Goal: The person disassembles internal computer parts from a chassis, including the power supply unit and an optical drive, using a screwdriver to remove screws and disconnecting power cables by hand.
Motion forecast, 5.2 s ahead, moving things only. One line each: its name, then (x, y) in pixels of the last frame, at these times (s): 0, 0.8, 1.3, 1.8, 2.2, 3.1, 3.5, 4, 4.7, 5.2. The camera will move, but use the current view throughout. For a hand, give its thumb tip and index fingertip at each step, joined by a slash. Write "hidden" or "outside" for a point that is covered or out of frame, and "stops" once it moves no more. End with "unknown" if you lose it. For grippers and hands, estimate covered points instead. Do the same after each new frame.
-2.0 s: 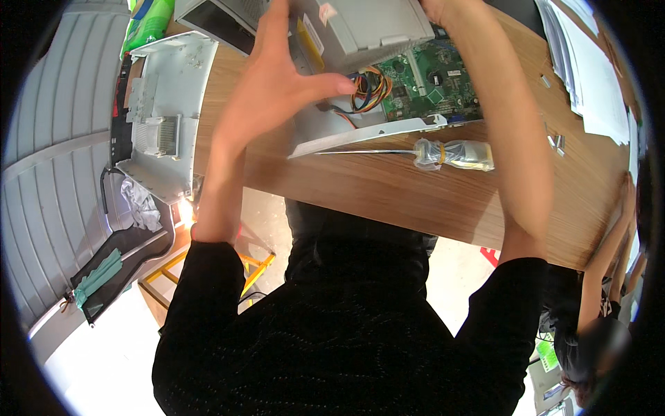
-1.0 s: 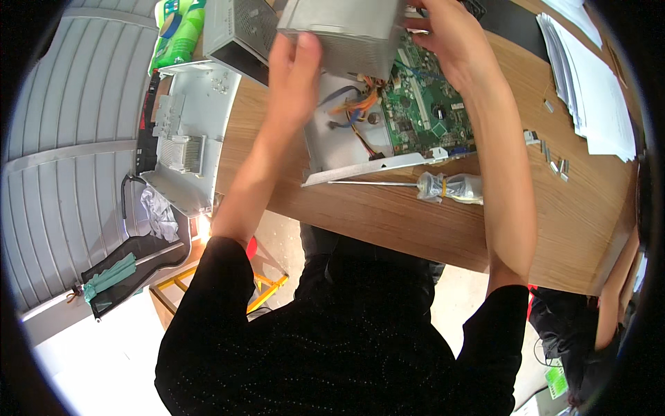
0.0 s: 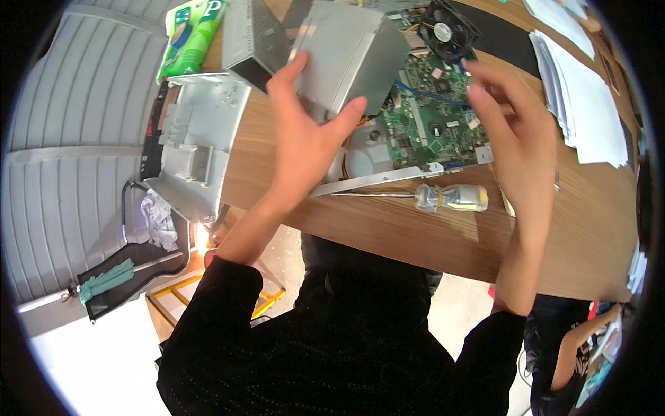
gray metal power supply unit: (349, 58) (325, 107) (332, 102) (331, 102) (332, 101) (331, 102) (336, 99) (314, 108) stops
screwdriver with plastic-wrapped yellow handle: (427, 197) (427, 197) (432, 211) (450, 219) (429, 208) (440, 190) (442, 200) (418, 193) (420, 195) (415, 201)
left hand: (359, 103)/(304, 59) (320, 145)/(268, 98) (321, 141)/(278, 83) (332, 137)/(284, 83) (333, 134)/(286, 82) (334, 137)/(289, 82) (336, 140)/(288, 84) (412, 196)/(427, 158) (392, 178)/(398, 151) (393, 178)/(399, 150)
right hand: (473, 92)/(473, 75) (504, 200)/(521, 190) (457, 231)/(461, 205) (471, 249)/(482, 217) (455, 241)/(461, 204) (542, 242)/(545, 208) (506, 262)/(495, 266) (529, 274)/(579, 179) (528, 311)/(565, 211) (513, 298)/(528, 241)

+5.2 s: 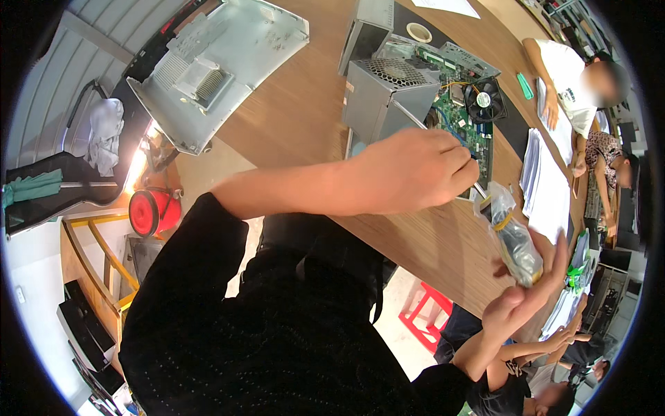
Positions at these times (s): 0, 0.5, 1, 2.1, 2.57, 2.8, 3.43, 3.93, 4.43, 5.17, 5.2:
gray metal power supply unit: (389, 100) (389, 100) (389, 100) (389, 100) (389, 100) (389, 100) (396, 105) (402, 107) stops
screwdriver with plastic-wrapped yellow handle: (490, 202) (486, 202) (464, 201) (471, 194) (475, 192) (475, 189) (514, 152) (524, 148) (523, 217) (485, 221) (485, 220)
left hand: (447, 183)/(463, 167) (449, 180)/(470, 163) (436, 185)/(446, 174) (450, 172)/(463, 164) (453, 168)/(463, 161) (454, 167)/(464, 160) (407, 98)/(408, 69) (404, 107)/(420, 73) (404, 142)/(431, 105) (398, 136)/(413, 120) (398, 136)/(412, 120)
right hand: (520, 275)/(523, 248) (487, 272)/(521, 255) (476, 283)/(482, 275) (485, 229)/(482, 211) (480, 229)/(489, 208) (479, 234)/(495, 209) (561, 167)/(539, 166) (551, 179)/(551, 155) (555, 251)/(551, 236) (510, 255)/(508, 240) (510, 255)/(508, 240)

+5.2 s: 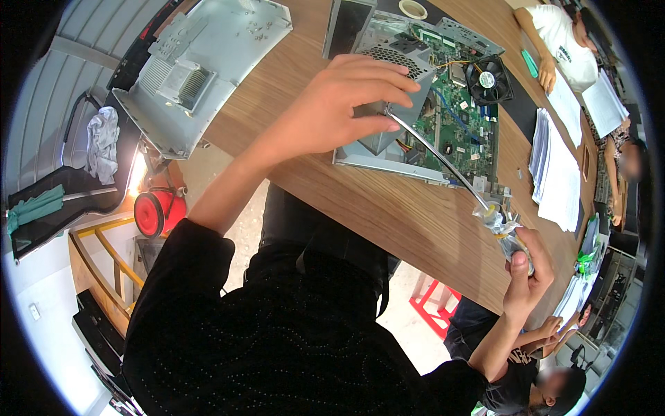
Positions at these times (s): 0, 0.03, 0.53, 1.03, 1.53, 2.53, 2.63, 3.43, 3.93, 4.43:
gray metal power supply unit: (391, 98) (390, 98) (390, 96) (384, 96) (396, 101) (383, 93) (382, 91) (380, 92) (376, 91) (385, 94)
screwdriver with plastic-wrapped yellow handle: (489, 212) (489, 212) (491, 210) (484, 214) (506, 219) (493, 219) (503, 210) (520, 201) (522, 191) (527, 191)
left hand: (389, 125)/(403, 106) (389, 124)/(403, 106) (389, 118)/(399, 104) (383, 114)/(392, 97) (394, 130)/(410, 108) (393, 114)/(399, 97) (392, 113)/(398, 94) (392, 113)/(395, 95) (388, 110)/(396, 93) (383, 104)/(395, 90)
right hand: (516, 251)/(514, 233) (516, 251)/(514, 233) (517, 247)/(514, 230) (491, 269)/(513, 238) (551, 234)/(518, 230) (523, 249)/(512, 227) (513, 251)/(524, 216) (533, 248)/(557, 229) (556, 259)/(592, 232) (560, 261)/(587, 213)

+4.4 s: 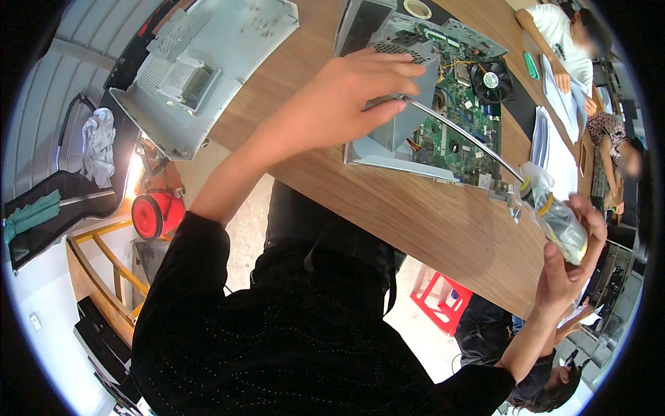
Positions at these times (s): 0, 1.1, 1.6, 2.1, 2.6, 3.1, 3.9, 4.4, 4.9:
screwdriver with plastic-wrapped yellow handle: (530, 185) (518, 154) (515, 157) (528, 163) (512, 175) (522, 156) (510, 159) (543, 180) (520, 163)
left hand: (394, 103)/(405, 90) (387, 91)/(387, 82) (382, 91)/(386, 81) (383, 93)/(391, 80) (378, 93)/(392, 79) (379, 92)/(390, 78) (381, 87)/(388, 79) (351, 42)/(351, 33) (225, 40)/(231, 34)
right hand: (562, 248)/(585, 204) (565, 212)/(589, 179) (566, 210)/(568, 189) (565, 219)/(609, 191) (549, 201)/(596, 163) (576, 210)/(588, 174) (543, 219)/(567, 192) (569, 233)/(578, 217) (555, 208)/(563, 193)

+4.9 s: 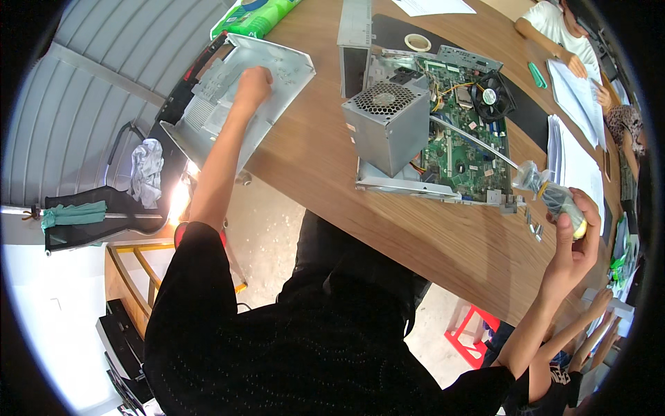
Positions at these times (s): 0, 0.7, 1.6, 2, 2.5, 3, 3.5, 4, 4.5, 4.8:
screwdriver with plastic-wrapped yellow handle: (525, 174) (507, 165) (499, 166) (529, 139) (525, 149) (515, 158) (520, 147) (521, 152) (520, 141) (529, 140)
left hand: (266, 85)/(271, 80) (414, 103)/(433, 86) (405, 102)/(423, 90) (413, 107)/(428, 98) (417, 104)/(431, 92) (437, 113)/(437, 107) (440, 111)/(440, 105) (442, 113)/(444, 107) (437, 108)/(438, 101) (442, 111)/(444, 104)
right hand: (566, 214)/(574, 197) (543, 200)/(544, 191) (545, 194)/(532, 194) (566, 167)/(568, 154) (554, 184)/(553, 180) (561, 169)/(543, 178) (564, 160)/(558, 152) (566, 158)/(552, 158) (564, 151)/(555, 146) (580, 158)/(578, 139)

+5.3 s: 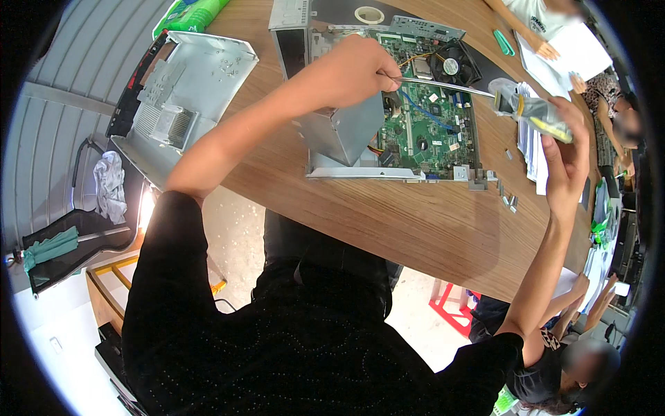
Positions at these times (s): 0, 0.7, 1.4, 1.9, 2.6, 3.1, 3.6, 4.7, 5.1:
screwdriver with plastic-wrapped yellow handle: (502, 98) (486, 113) (493, 105) (483, 112) (486, 112) (494, 111) (496, 105) (482, 109) (481, 114)
left hand: (393, 86)/(396, 77) (386, 85)/(390, 76) (385, 85)/(391, 76) (381, 83)/(388, 72) (382, 84)/(388, 75) (383, 85)/(391, 76) (371, 82)/(392, 69) (353, 59)/(359, 60) (360, 65)/(363, 60)
right hand: (547, 131)/(554, 99) (540, 124)/(536, 112) (537, 133)/(544, 110) (539, 131)/(539, 115) (532, 143)/(537, 118) (542, 138)/(536, 123) (535, 138)/(552, 118) (514, 150)/(529, 125) (513, 159)/(522, 137)

